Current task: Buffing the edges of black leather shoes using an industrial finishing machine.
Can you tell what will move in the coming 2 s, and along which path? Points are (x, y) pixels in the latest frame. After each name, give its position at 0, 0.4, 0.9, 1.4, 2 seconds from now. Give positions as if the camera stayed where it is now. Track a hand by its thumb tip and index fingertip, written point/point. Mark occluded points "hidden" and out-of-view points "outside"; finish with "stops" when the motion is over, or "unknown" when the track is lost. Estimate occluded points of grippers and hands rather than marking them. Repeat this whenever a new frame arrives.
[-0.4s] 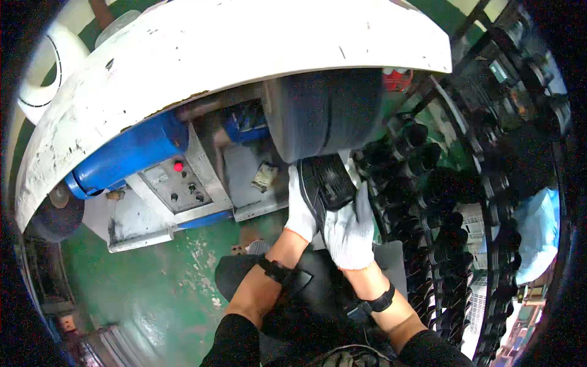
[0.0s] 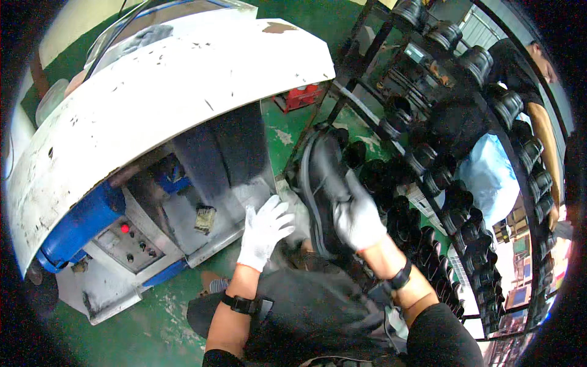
black leather shoe: (325, 191) (366, 91) (360, 90) stops
black leather shoe: hidden (328, 144) (328, 145) (269, 234) (242, 231)
left hand: (258, 216)/(274, 202) (245, 206)/(274, 202) (247, 211)/(266, 209) (230, 210)/(254, 200) (194, 199)/(222, 185)
right hand: (347, 171)/(327, 167) (394, 64)/(382, 64) (313, 159)/(325, 152) (295, 273)/(299, 264) (246, 206)/(239, 199)

